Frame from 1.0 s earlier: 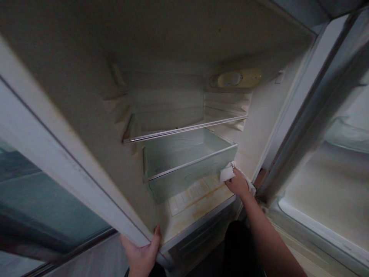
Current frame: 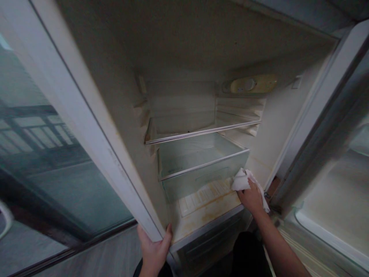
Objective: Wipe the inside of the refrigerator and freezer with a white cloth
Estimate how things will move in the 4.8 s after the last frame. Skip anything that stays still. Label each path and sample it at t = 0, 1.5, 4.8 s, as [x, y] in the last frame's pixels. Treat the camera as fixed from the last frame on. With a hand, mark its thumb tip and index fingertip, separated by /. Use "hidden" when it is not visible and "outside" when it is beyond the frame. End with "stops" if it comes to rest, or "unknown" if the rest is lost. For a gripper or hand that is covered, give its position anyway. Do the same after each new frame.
white cloth: [245, 182] [246, 182] [212, 201]
right hand: [240, 188]/[242, 179] [239, 189]/[243, 182] [219, 185]/[213, 187]

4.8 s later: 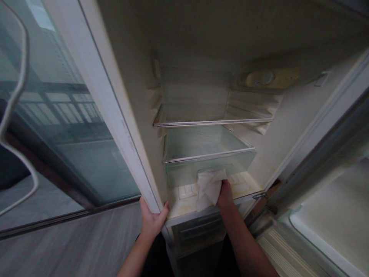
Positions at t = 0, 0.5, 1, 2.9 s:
white cloth: [209, 189] [223, 220] [227, 241] [184, 185]
clear plastic crisper drawer: [206, 158] [212, 181] [215, 193] [202, 192]
left hand: [166, 200]/[152, 191] [182, 221]/[187, 211] [176, 223]/[183, 217] [160, 204]/[151, 188]
right hand: [218, 176]/[212, 177] [233, 198]/[220, 202] [234, 214]/[220, 222] [187, 202]/[179, 199]

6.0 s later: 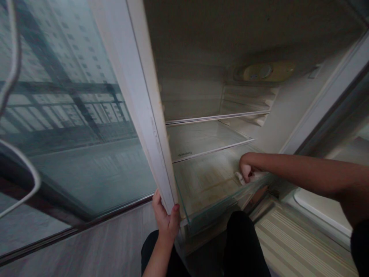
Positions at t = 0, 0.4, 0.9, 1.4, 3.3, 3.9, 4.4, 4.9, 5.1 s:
white cloth: [242, 178] [219, 171] [184, 175] [228, 160] hidden [211, 174] [207, 174] stops
right hand: [247, 185]/[246, 183] [214, 174]/[212, 170] [192, 180]/[182, 172] [229, 169]/[229, 166] unknown

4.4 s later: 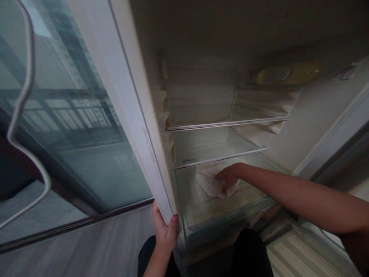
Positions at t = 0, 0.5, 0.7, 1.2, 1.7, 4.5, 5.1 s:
white cloth: [212, 182] [212, 183] [212, 182] [211, 182] [210, 182] hidden [224, 210]

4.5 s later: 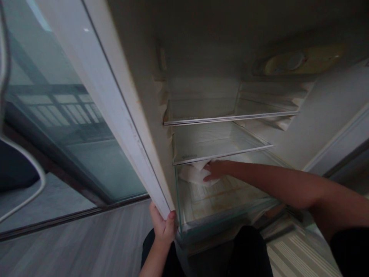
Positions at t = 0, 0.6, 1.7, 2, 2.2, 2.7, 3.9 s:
white cloth: hidden [223, 209] [251, 186] stops

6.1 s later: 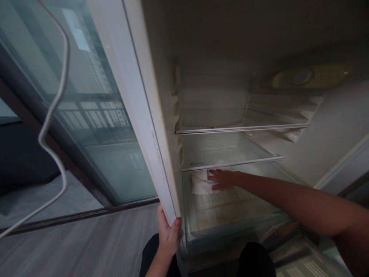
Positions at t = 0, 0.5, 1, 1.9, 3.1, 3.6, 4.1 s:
white cloth: [202, 182] hidden hidden [205, 194] [235, 174] [236, 174] [201, 206]

